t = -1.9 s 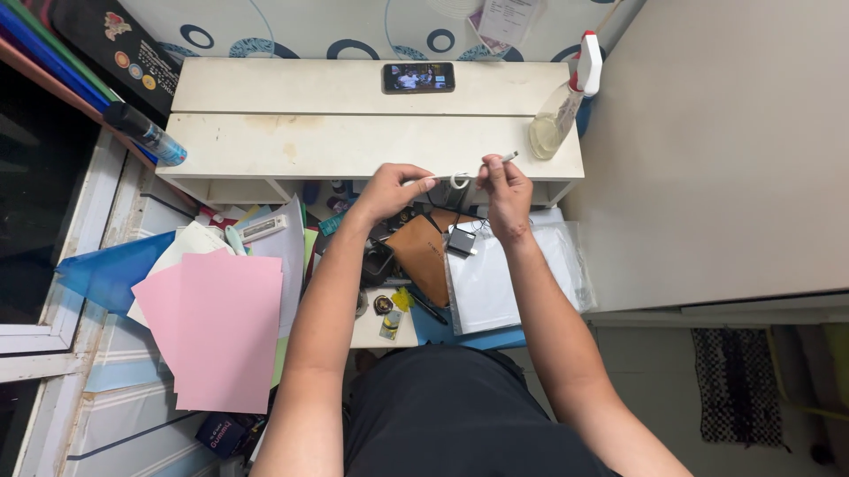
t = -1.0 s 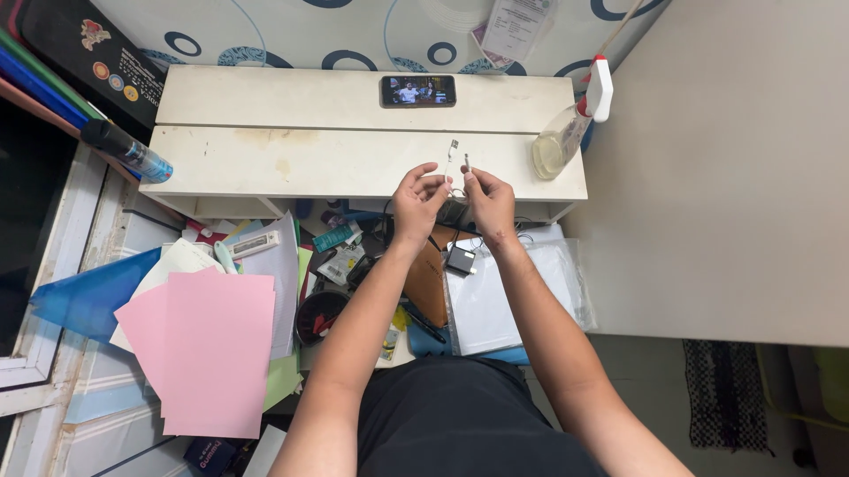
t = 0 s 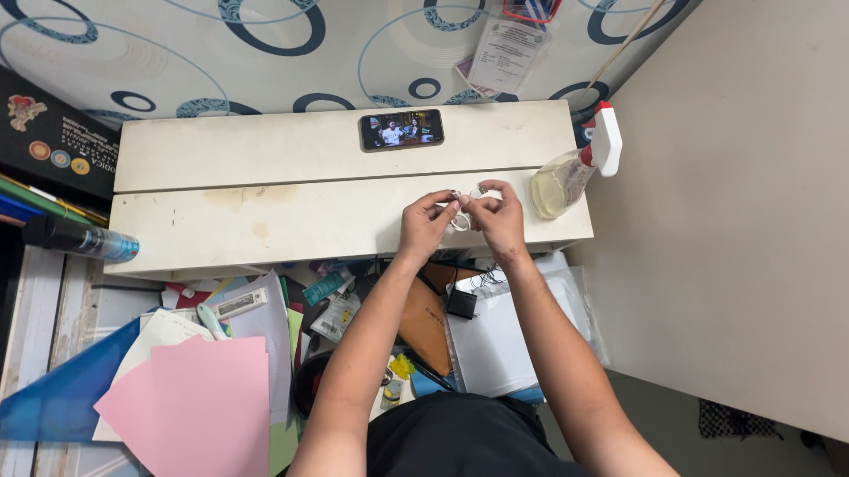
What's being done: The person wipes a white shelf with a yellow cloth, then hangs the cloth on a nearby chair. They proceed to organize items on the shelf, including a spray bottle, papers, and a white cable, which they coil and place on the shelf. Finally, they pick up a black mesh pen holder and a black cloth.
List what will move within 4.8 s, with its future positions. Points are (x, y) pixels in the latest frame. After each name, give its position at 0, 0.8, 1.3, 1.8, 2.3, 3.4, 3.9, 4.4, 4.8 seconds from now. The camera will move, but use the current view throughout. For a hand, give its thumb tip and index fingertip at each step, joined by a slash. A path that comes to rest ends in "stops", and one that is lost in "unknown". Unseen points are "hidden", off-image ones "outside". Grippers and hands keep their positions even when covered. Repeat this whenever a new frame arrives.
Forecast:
left hand: (458, 204)/(457, 193) (469, 200)/(470, 187) (450, 206)/(453, 185) (459, 206)/(455, 195) (465, 211)/(451, 189) (470, 228)/(467, 205) (457, 197)/(460, 186) (462, 202)/(462, 200) (469, 220)/(464, 215)
right hand: (460, 198)/(479, 188) (468, 206)/(469, 198) (464, 202)/(466, 193) (470, 196)/(478, 184) (466, 196)/(469, 188) (466, 205)/(459, 194) (476, 199)/(475, 195) (466, 202)/(460, 196) (457, 203)/(455, 218)

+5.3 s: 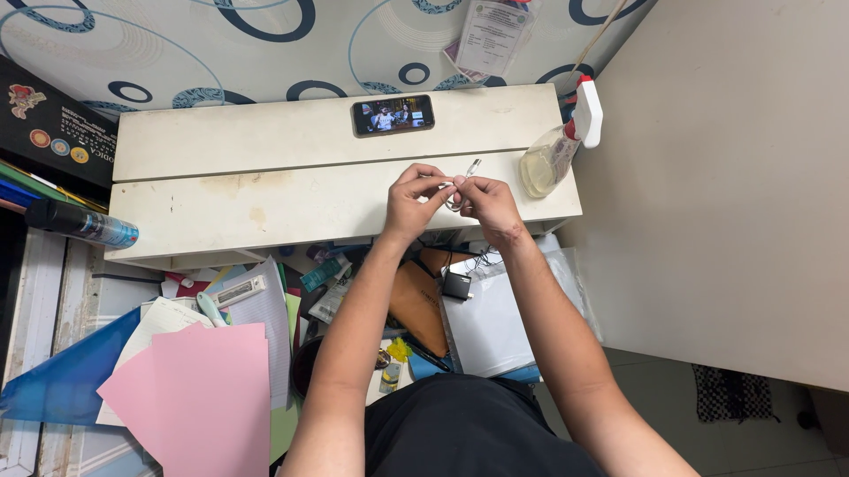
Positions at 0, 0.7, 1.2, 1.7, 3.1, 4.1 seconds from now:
white USB cable: (455, 193) (454, 202) (447, 190) (447, 204) (441, 171) (443, 192)
left hand: (452, 187)/(450, 175) (453, 213)/(447, 205) (443, 196)/(438, 190) (446, 200)/(450, 196) (435, 181)/(428, 179) (439, 192)/(442, 196)
right hand: (455, 176)/(454, 193) (445, 194)/(450, 202) (446, 184)/(443, 185) (451, 189)/(443, 189) (437, 170)/(435, 160) (452, 191)/(453, 185)

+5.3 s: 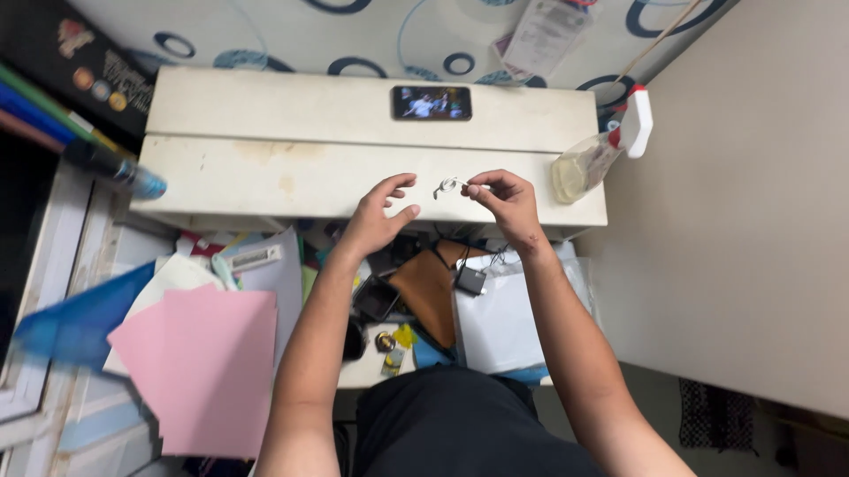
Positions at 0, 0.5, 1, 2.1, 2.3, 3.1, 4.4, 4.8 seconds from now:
white USB cable: (450, 187) (360, 254) (355, 374) outside outside outside hidden hidden
left hand: (418, 211)/(414, 177) (361, 259)/(362, 252) (342, 376)/(341, 370) outside outside outside outside outside
right hand: (465, 189)/(469, 179) (379, 263)/(374, 250) (366, 395)/(348, 367) outside outside outside outside outside

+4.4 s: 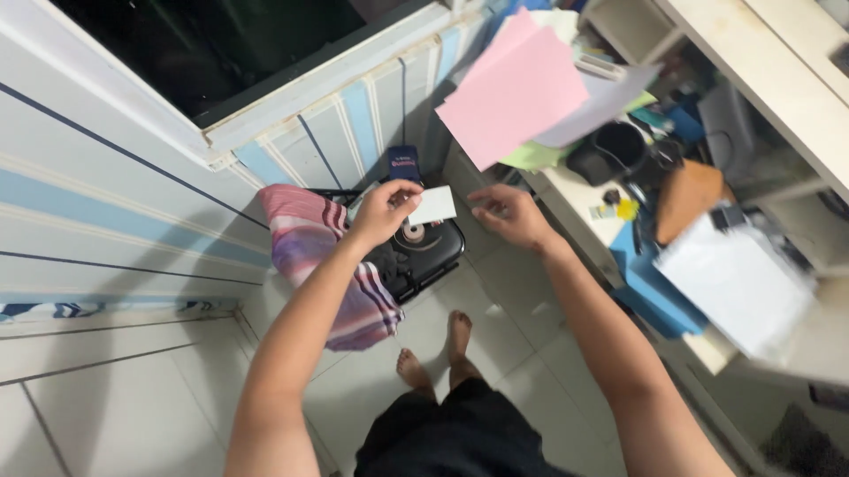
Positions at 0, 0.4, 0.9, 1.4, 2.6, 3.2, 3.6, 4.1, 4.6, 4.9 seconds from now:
black wired earphones: (808, 219) (808, 219) (808, 219) (808, 219) (764, 246) outside outside outside (823, 165) (793, 167)
left hand: (419, 199)/(420, 190) (532, 221)/(537, 212) (707, 218)/(712, 211) (772, 190)/(776, 185) (740, 211)/(745, 211) (839, 248)/outside outside outside outside outside
right hand: (477, 212)/(470, 196) (578, 225)/(576, 203) (847, 235)/(848, 220) outside (731, 231)/(741, 225) outside outside (773, 229)/(810, 230) (787, 209)/outside (815, 141)/(838, 121)

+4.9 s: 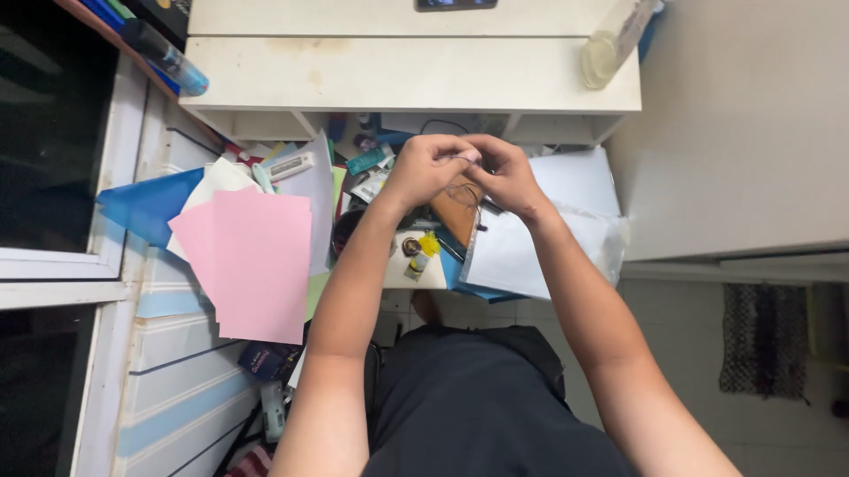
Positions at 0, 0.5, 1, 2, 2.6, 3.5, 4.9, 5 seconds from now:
black wired earphones: (466, 192) (487, 138) (488, 192) (543, 171) stops
black square mesh pen holder: hidden hidden hidden (406, 208) (435, 169) (424, 120) (310, 57) (310, 57)
left hand: (469, 158)/(480, 153) (403, 144)/(412, 138) (512, 176)/(522, 170) (392, 189)/(388, 176) (402, 193)/(396, 175) (431, 154)/(402, 114) (336, 143)/(324, 121) (353, 160)/(349, 143)
right hand: (455, 166)/(449, 140) (538, 131)/(533, 125) (472, 228)/(468, 210) (416, 229)/(401, 204) (445, 199)/(443, 188) (434, 155)/(435, 96) (368, 110)/(380, 70) (392, 129)/(394, 103)

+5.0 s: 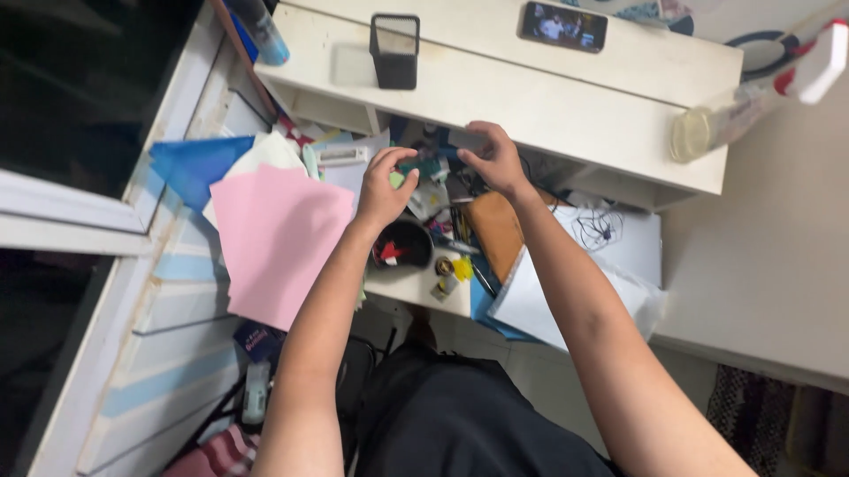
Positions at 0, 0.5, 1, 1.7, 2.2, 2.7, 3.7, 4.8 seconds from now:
black pen: (484, 281) (484, 281) (476, 268) (486, 262) (525, 283) (590, 317) (455, 160) (530, 119)
left hand: (415, 172)/(416, 153) (476, 253)/(482, 254) (462, 279)/(470, 276) (462, 283)/(465, 271) (510, 297)/(510, 281) (551, 329)/(551, 303) (438, 126)/(452, 128) (505, 129)/(507, 117)
right hand: (459, 148)/(468, 122) (506, 256)/(506, 255) (473, 281)/(478, 274) (478, 263)/(484, 257) (541, 282)/(555, 260) (595, 302)/(578, 276) (469, 171)/(458, 172) (560, 115)/(559, 105)

